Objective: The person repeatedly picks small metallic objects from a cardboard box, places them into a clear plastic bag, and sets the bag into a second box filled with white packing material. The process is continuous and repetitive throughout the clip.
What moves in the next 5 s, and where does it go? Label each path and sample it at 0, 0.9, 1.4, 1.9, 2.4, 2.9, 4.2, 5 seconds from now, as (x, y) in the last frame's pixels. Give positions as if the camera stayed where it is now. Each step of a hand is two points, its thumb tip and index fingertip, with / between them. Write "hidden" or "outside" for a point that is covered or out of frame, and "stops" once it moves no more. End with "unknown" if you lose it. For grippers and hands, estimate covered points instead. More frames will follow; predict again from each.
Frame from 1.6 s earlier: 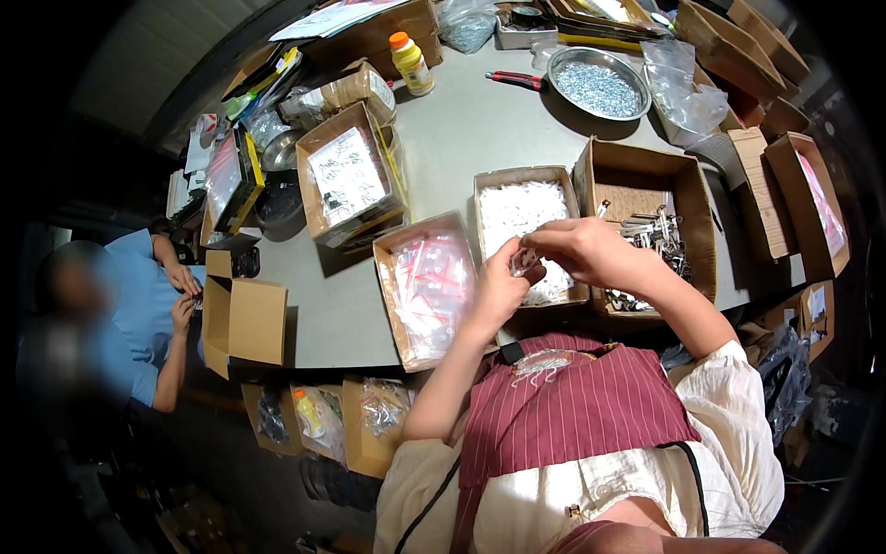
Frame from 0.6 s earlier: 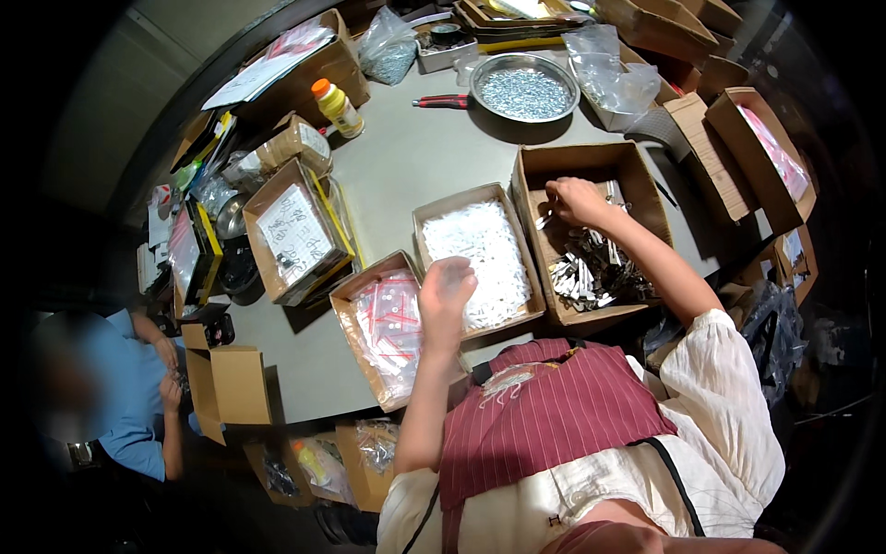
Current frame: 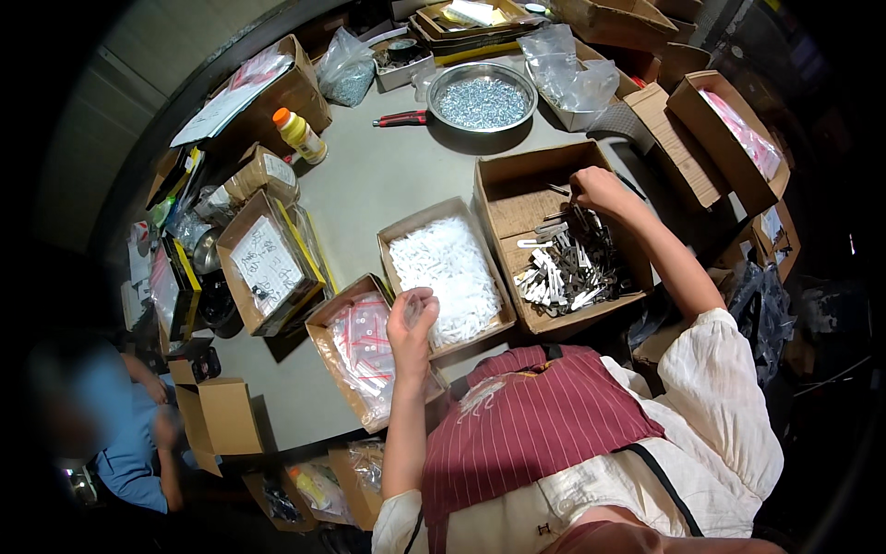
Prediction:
small clear zip bag: (415, 307) (413, 310) (421, 307) (427, 309) (426, 308) (441, 299) (382, 350) (321, 471)
metal L-shaped bracket: hidden hidden hidden hidden (540, 204) (543, 199) (417, 335) (334, 461)
left hand: (436, 305)/(428, 292) (431, 306)/(425, 293) (439, 306)/(431, 291) (442, 308)/(441, 295) (443, 307)/(440, 294) (464, 300)/(457, 285) (359, 307)/(367, 300) (316, 463)/(316, 460)
right hand: (579, 196)/(579, 190) (570, 193)/(567, 189) (552, 190)/(545, 183) (546, 209)/(540, 201) (564, 201)/(565, 195) (541, 216)/(545, 210) (402, 304)/(399, 290) (380, 360)/(370, 343)

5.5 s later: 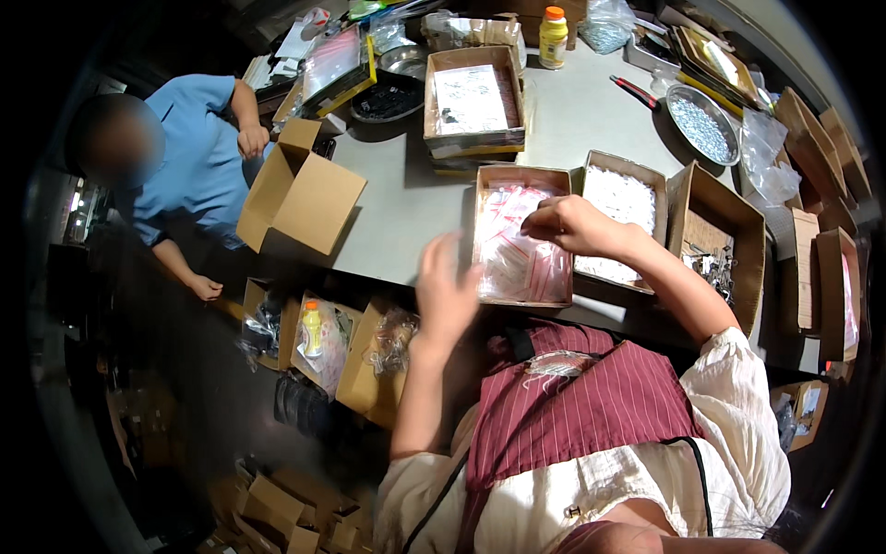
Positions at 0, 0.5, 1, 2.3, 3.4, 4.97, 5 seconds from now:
small clear zip bag: (532, 238) (594, 256) (592, 248) (591, 239) (625, 244) (610, 246) (609, 247)
left hand: (471, 262)/(457, 233) (589, 230)/(588, 226) (605, 249)/(590, 241) (604, 243)/(599, 232) (643, 260)/(637, 249) (623, 258)/(620, 250) (624, 258)/(621, 250)
right hand: (536, 235)/(527, 228) (602, 242)/(596, 210) (642, 256)/(634, 224) (646, 215)/(643, 210) (670, 265)/(687, 259) (668, 274)/(663, 265) (666, 275)/(661, 266)

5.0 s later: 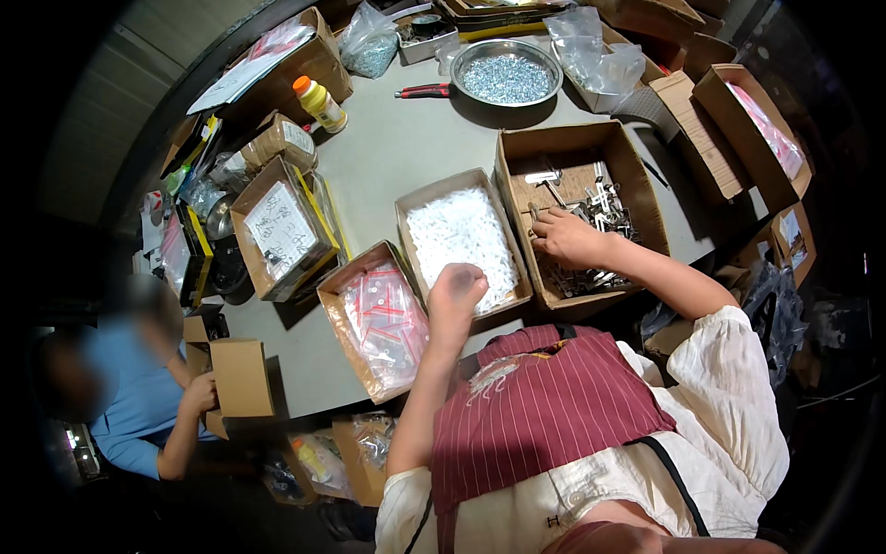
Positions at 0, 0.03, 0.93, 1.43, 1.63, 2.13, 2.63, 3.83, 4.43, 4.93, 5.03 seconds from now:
small clear zip bag: (464, 280) (463, 280) (468, 285) (474, 284) (474, 282) (485, 273) (478, 279) (292, 416) (294, 437) (341, 442) (355, 441)
metal L-shaped bracket: hidden hidden hidden hidden (520, 218) (527, 212) (479, 282) hidden (339, 400) (355, 441) hidden
left hand: (483, 282)/(477, 275) (483, 282)/(477, 275) (480, 287)/(473, 278) (483, 287)/(474, 278) (481, 286)/(474, 277) (500, 273)/(492, 264) (466, 279)/(478, 236) (307, 368)/(304, 362) (314, 396)/(311, 391) (338, 443)/(339, 441) (349, 445)/(349, 443)
right hand: (551, 249)/(542, 243) (550, 251)/(541, 246) (527, 240)/(533, 229) (530, 242)/(535, 230) (535, 247)/(532, 235) (526, 201)/(530, 204) (464, 261)/(452, 241) (346, 332)/(321, 328) (326, 392)/(317, 386) (389, 336)/(386, 316) (395, 329)/(390, 313)

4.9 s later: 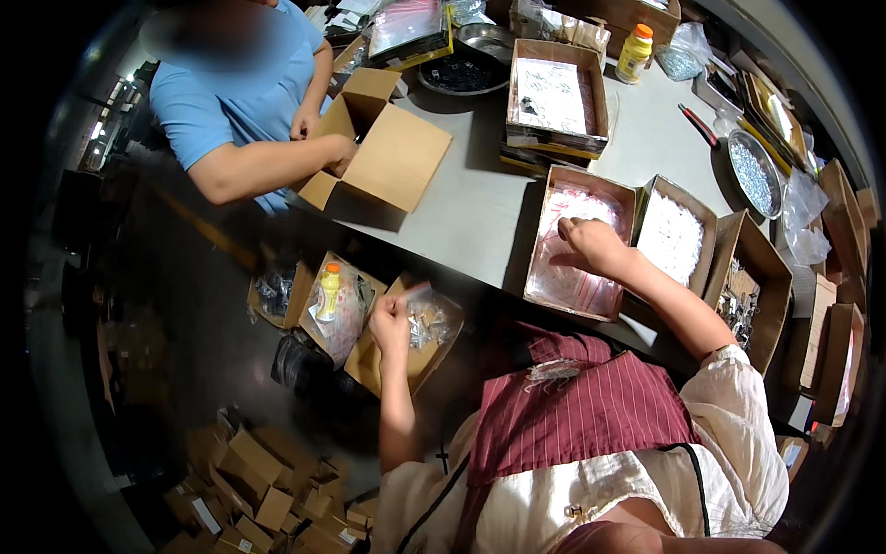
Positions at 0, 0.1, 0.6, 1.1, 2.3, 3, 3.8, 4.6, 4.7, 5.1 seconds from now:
small clear zip bag: (417, 301) (421, 310) (443, 314) hidden hidden hidden hidden hidden hidden hidden
small clear zip bag: hidden hidden (596, 248) (633, 262) (644, 274) (625, 268) (613, 265) (665, 271) (665, 266) (658, 261)
left hand: (400, 299)/(401, 298) (402, 309)/(400, 307) (572, 258)/(563, 213) (622, 281)/(626, 228) (646, 280)/(637, 267) (615, 274)/(632, 252) (625, 267)/(623, 255) (680, 283)/(678, 267) (680, 281)/(678, 264) (674, 273)/(671, 259)
right hand: (559, 256)/(570, 239) (562, 255)/(570, 240) (607, 261)/(611, 256) (652, 266)/(641, 254) (677, 303)/(673, 265) (645, 325)/(625, 290) (671, 255)/(665, 248) (706, 252)/(701, 238) (712, 253)/(710, 237) (705, 284)/(715, 278)

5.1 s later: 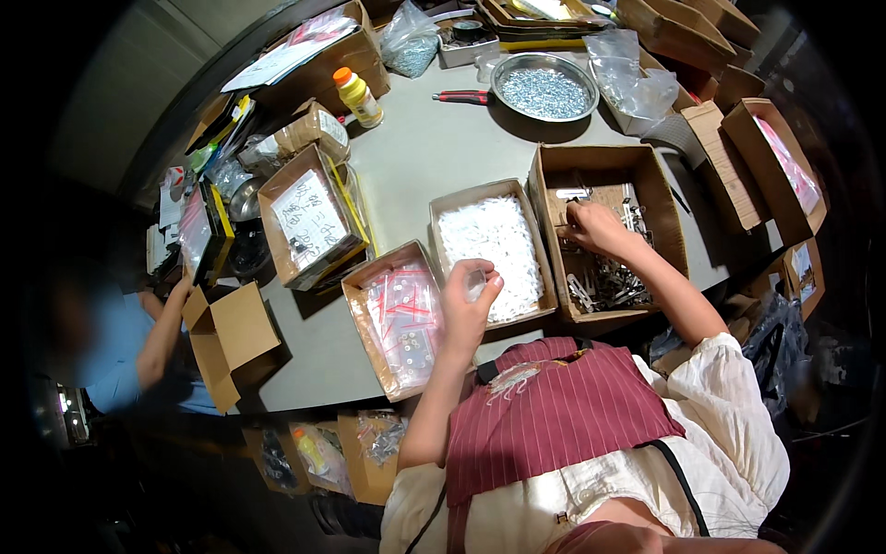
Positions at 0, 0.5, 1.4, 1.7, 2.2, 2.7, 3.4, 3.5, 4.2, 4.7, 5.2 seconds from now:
small clear zip bag: (476, 284) (476, 277) (491, 281) (521, 275) (513, 278) (498, 266) (364, 365) (333, 390) (359, 457) hidden hidden
small clear zip bag: hidden hidden hidden hidden hidden hidden hidden hidden (426, 313) (480, 331) (488, 323)
metal L-shaped bracket: hidden (573, 195) (559, 225) (551, 241) (512, 275) (511, 275) (378, 354) (349, 386) hidden hidden hidden
left hand: (500, 280)/(491, 268) (495, 277)/(486, 267) (513, 277)/(507, 267) (535, 277)/(526, 263) (539, 279)/(533, 253) (475, 234)/(480, 229) (333, 359)/(335, 354) (320, 393)/(323, 390) (431, 343)/(405, 318) (462, 319)/(464, 305) (480, 314)/(472, 311)
right hand: (569, 234)/(576, 219) (579, 189)/(580, 185) (561, 220)/(572, 217) (556, 235)/(561, 237) (546, 272)/(521, 261) (524, 235)/(518, 219) (402, 294)/(412, 289) (406, 307)/(406, 291) (418, 300)/(429, 308) (495, 338)/(483, 322) (510, 311)/(494, 282)

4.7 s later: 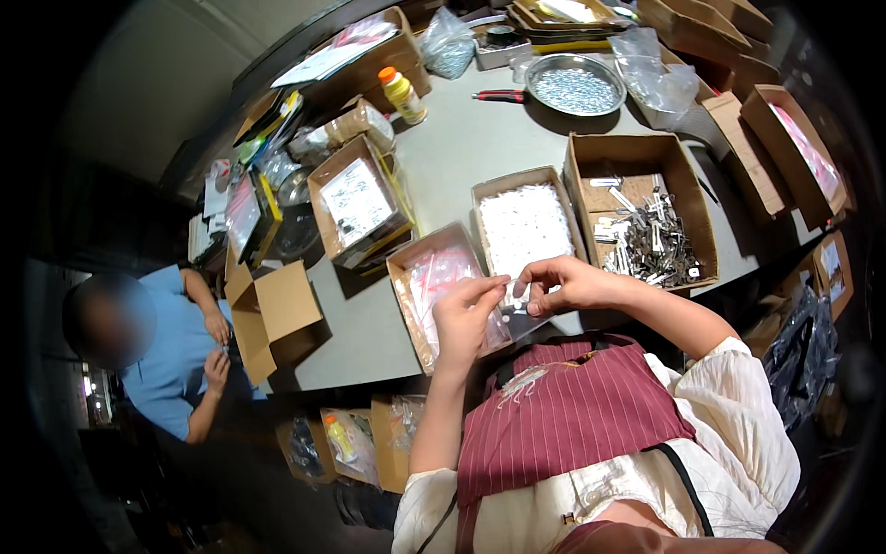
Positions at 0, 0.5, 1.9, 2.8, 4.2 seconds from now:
small clear zip bag: (516, 305) (524, 297) (505, 268) (524, 260) (514, 274)
left hand: (499, 292)/(501, 280) (516, 289)/(509, 286) (514, 263)/(508, 257) (545, 258)/(536, 250) (531, 271)/(526, 265)
right hand: (531, 312)/(519, 298) (544, 285)/(530, 258) (534, 221)/(543, 225) (572, 182)/(561, 158) (623, 237)/(615, 235)

